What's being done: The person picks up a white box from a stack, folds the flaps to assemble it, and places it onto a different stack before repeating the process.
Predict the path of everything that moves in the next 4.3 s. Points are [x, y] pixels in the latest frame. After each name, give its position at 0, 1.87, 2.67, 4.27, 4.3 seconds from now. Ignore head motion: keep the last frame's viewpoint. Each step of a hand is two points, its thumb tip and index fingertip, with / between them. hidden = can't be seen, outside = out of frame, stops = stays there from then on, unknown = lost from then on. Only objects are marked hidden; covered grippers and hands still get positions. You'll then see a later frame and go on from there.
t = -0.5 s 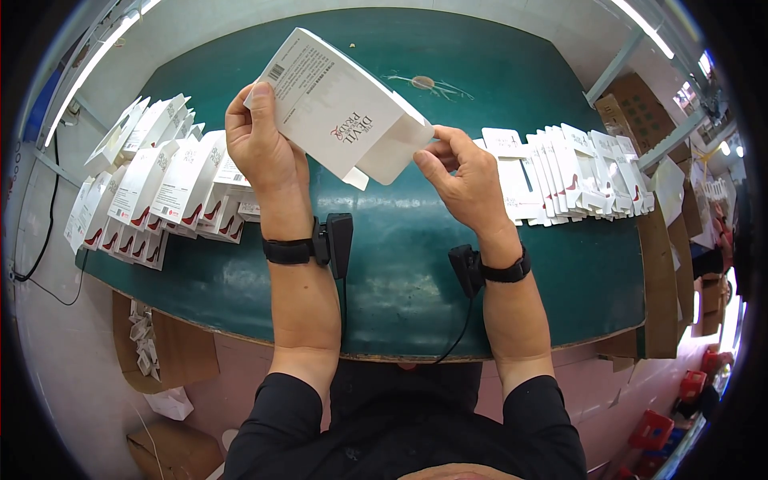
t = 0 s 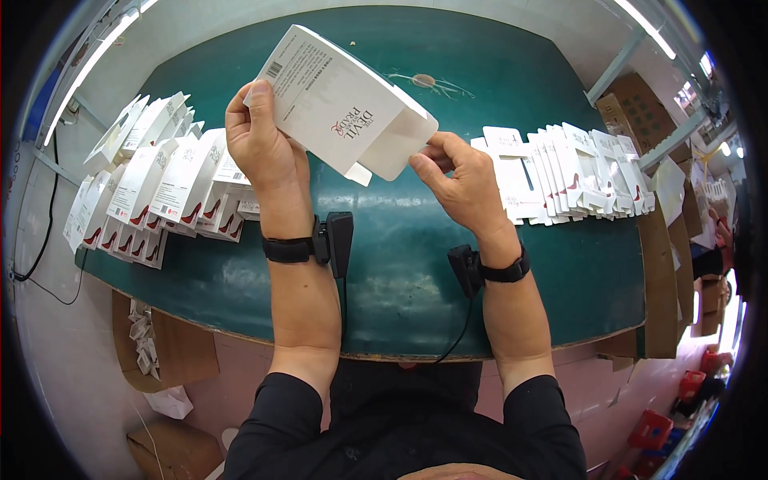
white printed cardboard box: [338, 102] [339, 104] [332, 111] [252, 71] [252, 74]
left hand: [254, 87]/[257, 84] [260, 86]/[263, 84] [262, 87]/[265, 85] [213, 112]/[213, 123] [213, 113]/[214, 124]
right hand: [413, 159]/[418, 141] [412, 161]/[416, 145] [400, 172]/[405, 156] unknown

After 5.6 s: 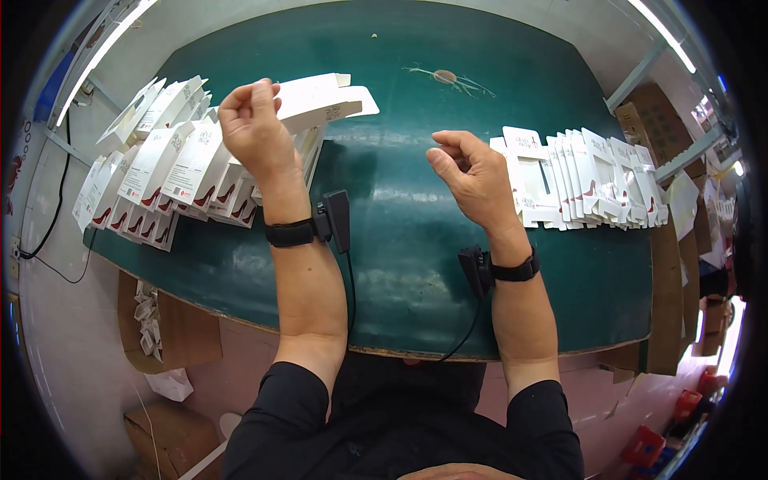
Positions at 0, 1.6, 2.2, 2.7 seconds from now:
left hand: [258, 86]/[250, 90] [382, 110]/[372, 103] [382, 110]/[373, 102] unknown

